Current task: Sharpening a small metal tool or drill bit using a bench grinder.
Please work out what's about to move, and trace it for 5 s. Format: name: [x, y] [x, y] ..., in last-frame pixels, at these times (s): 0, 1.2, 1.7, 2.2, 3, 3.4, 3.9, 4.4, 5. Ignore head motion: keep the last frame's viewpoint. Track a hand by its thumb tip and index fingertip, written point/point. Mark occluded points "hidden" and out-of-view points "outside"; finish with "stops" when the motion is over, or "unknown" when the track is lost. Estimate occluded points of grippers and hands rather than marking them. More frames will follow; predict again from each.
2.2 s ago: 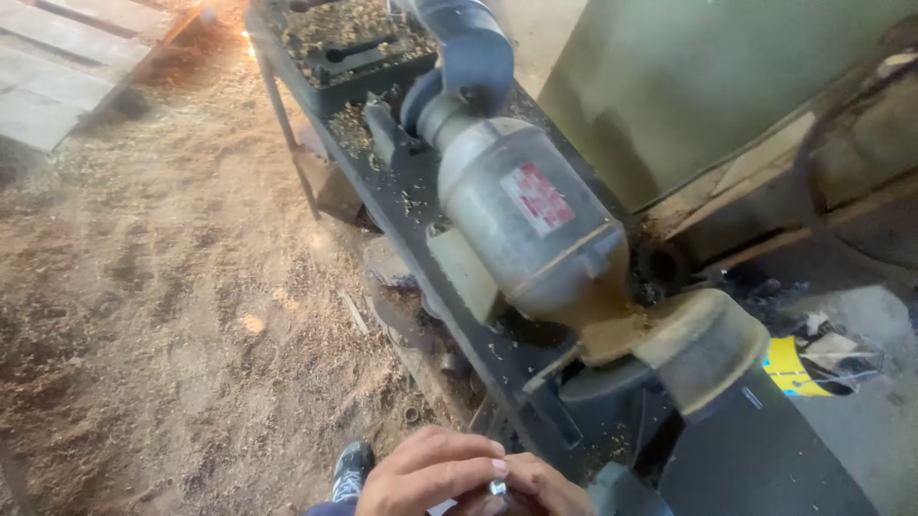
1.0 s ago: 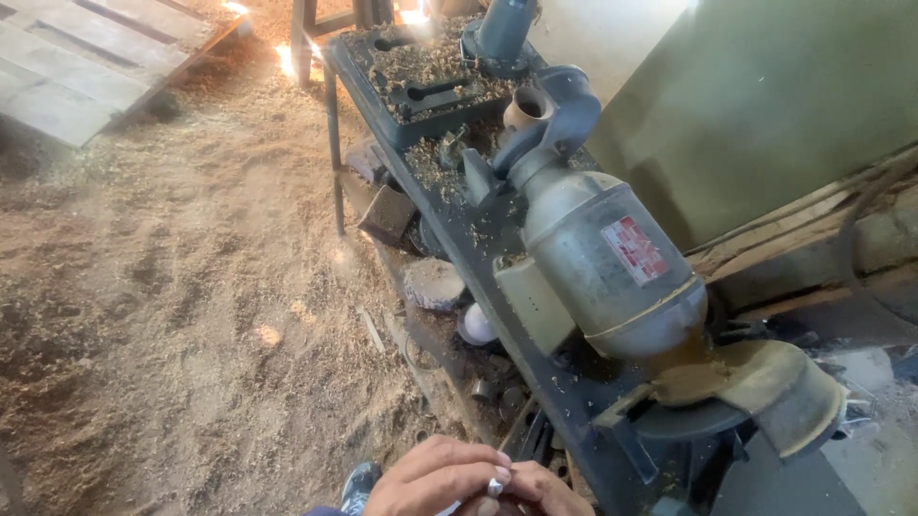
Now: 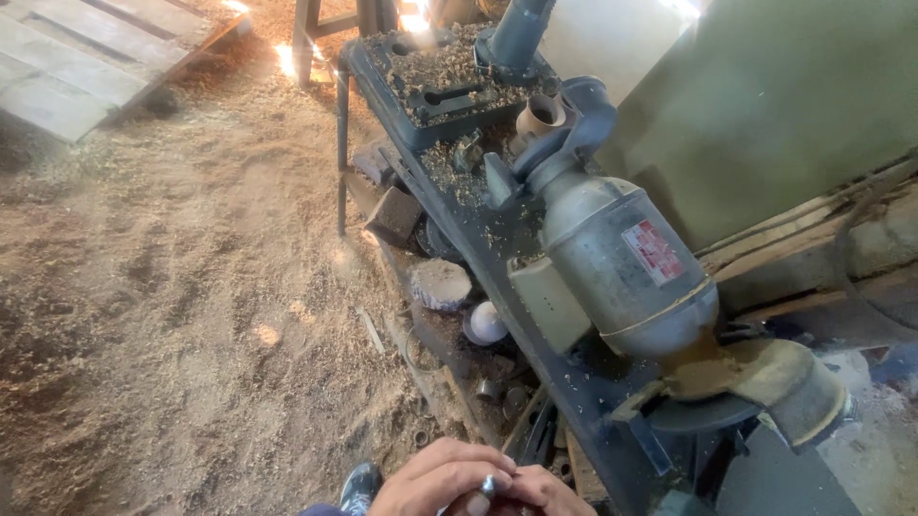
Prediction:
small steel drill bit: [488, 486] outside outside outside outside outside outside stops
left hand: [492, 487]/[512, 484] outside outside outside outside outside outside outside/[467, 511] outside
right hand: [517, 501]/[500, 495] outside/[501, 515] outside outside/[541, 515] outside outside/[514, 512] outside outside/[476, 502] outside/[482, 509]

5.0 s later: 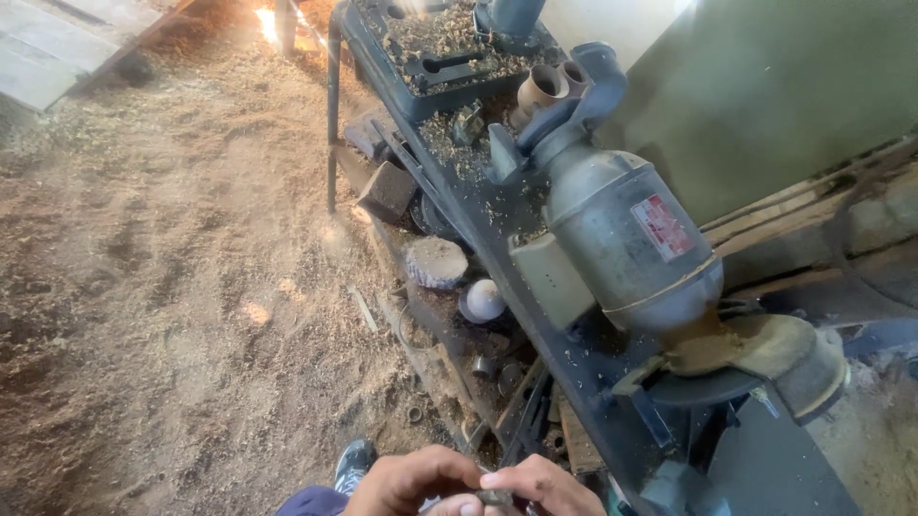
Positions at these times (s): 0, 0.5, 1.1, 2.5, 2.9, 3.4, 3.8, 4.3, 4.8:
small steel drill bit: [491, 497] [492, 497] [545, 497] [668, 429] [674, 423] [681, 420] [676, 417] stops
left hand: [477, 502]/[480, 491] [480, 506]/[492, 492] [537, 508]/[556, 489] [664, 434]/[672, 421] [670, 432]/[670, 420] [679, 428]/[681, 414] [671, 426]/[668, 415] stops
right hand: [515, 513]/[488, 481] [507, 508]/[487, 476] [545, 509]/[515, 474] [668, 427]/[639, 444] [686, 416]/[658, 434] [691, 409]/[664, 428] [691, 409]/[666, 428] [683, 413]/[661, 435] [677, 416]/[655, 436]

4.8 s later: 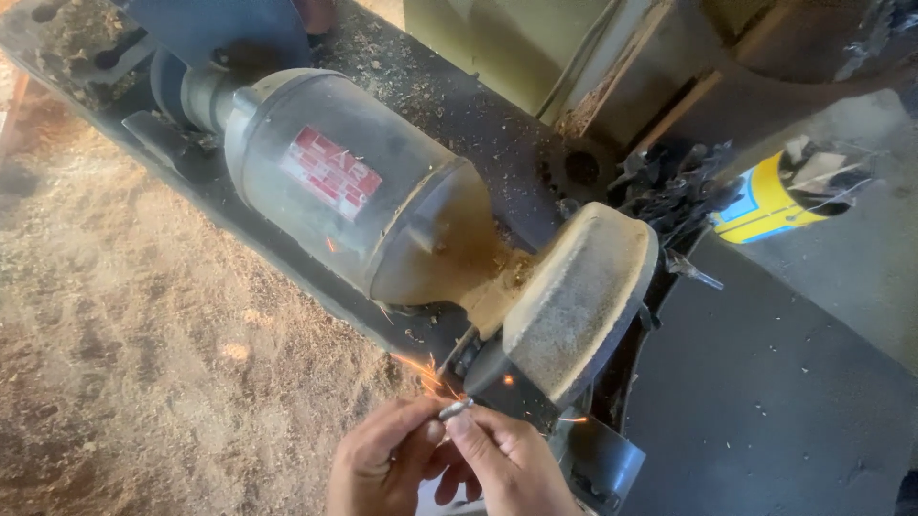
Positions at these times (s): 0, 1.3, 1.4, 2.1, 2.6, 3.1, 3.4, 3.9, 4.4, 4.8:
small steel drill bit: [453, 410] [443, 417] [422, 431] [85, 335] [55, 159] [129, 125] [144, 114] [135, 103] stops
left hand: [442, 426]/[455, 405] [427, 436]/[437, 418] [409, 446]/[411, 424] [29, 360]/[58, 333] [42, 184]/[55, 166] [113, 154]/[122, 129] [125, 144]/[135, 125] [119, 136]/[139, 127] [121, 138]/[141, 128] [128, 143]/[144, 129]
right hand: [447, 414]/[428, 449] [434, 424]/[415, 455] [414, 432]/[393, 461] [93, 342]/[91, 361] outside/[90, 172] [69, 155]/[149, 133] [67, 135]/[154, 120] [55, 112]/[133, 98] [54, 104]/[121, 91] [66, 118]/[128, 93]

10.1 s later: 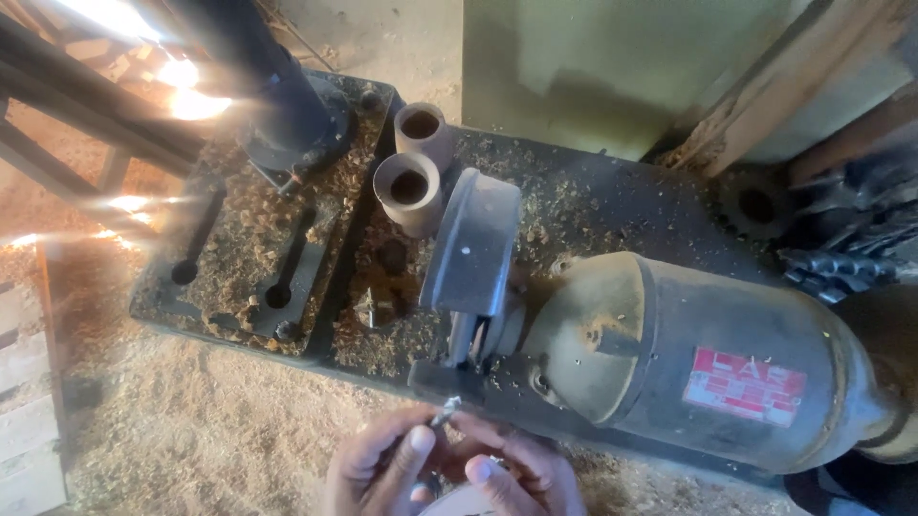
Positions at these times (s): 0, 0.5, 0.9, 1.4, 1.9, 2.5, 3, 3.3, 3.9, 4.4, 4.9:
small steel drill bit: [445, 413] [444, 459] [436, 469] [441, 445] [450, 413] [445, 384] stops
left hand: [422, 444]/[444, 421] [419, 478]/[452, 486] [413, 485]/[451, 478] [433, 475]/[451, 449] [437, 443]/[451, 425] [431, 420]/[436, 406] [428, 414]/[438, 407] stops
right hand: [471, 467]/[449, 417] [444, 480]/[427, 442] [428, 483]/[416, 457] [436, 458]/[423, 439] [451, 446]/[442, 413] [462, 439]/[453, 393] [458, 437]/[451, 387] [459, 437]/[450, 384] [454, 438]/[444, 382] [456, 433]/[443, 383] [456, 437]/[445, 389]

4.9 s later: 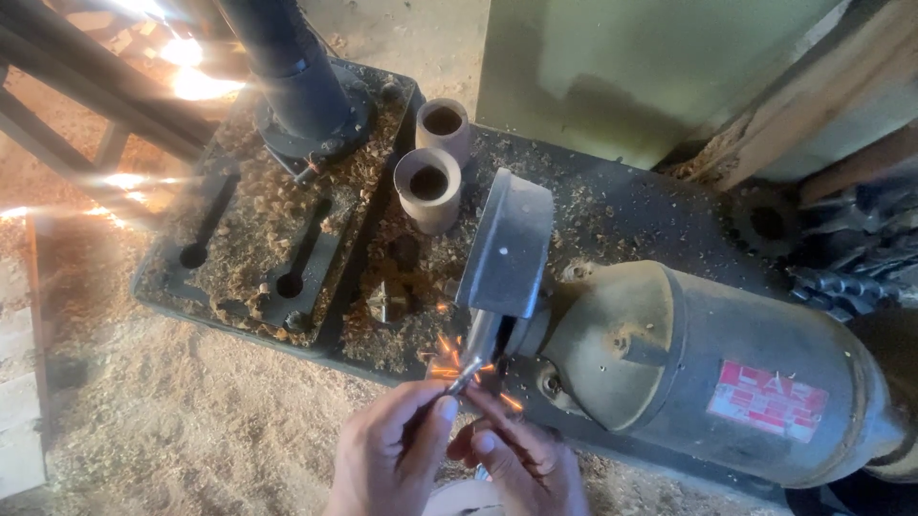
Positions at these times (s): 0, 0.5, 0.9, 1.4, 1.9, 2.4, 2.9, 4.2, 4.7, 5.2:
small steel drill bit: [463, 377] [463, 377] [463, 376] [463, 377] [462, 377] [461, 378] [462, 378] [462, 377] [462, 411] [417, 510]
left hand: [445, 406]/[458, 402] [447, 409]/[454, 404] [447, 410]/[455, 406] [445, 408]/[457, 408] [444, 407]/[453, 408] [442, 407]/[452, 407] [443, 405]/[454, 415] [442, 405]/[455, 408] [443, 437]/[466, 433] [401, 514]/outside
right hand: [474, 437]/[461, 388] [474, 438]/[461, 383] [475, 438]/[461, 382] [471, 436]/[450, 407] [474, 438]/[463, 383] [476, 441]/[462, 389] [476, 440]/[464, 385] [471, 436]/[459, 388] [486, 459]/[468, 420] outside/[396, 495]

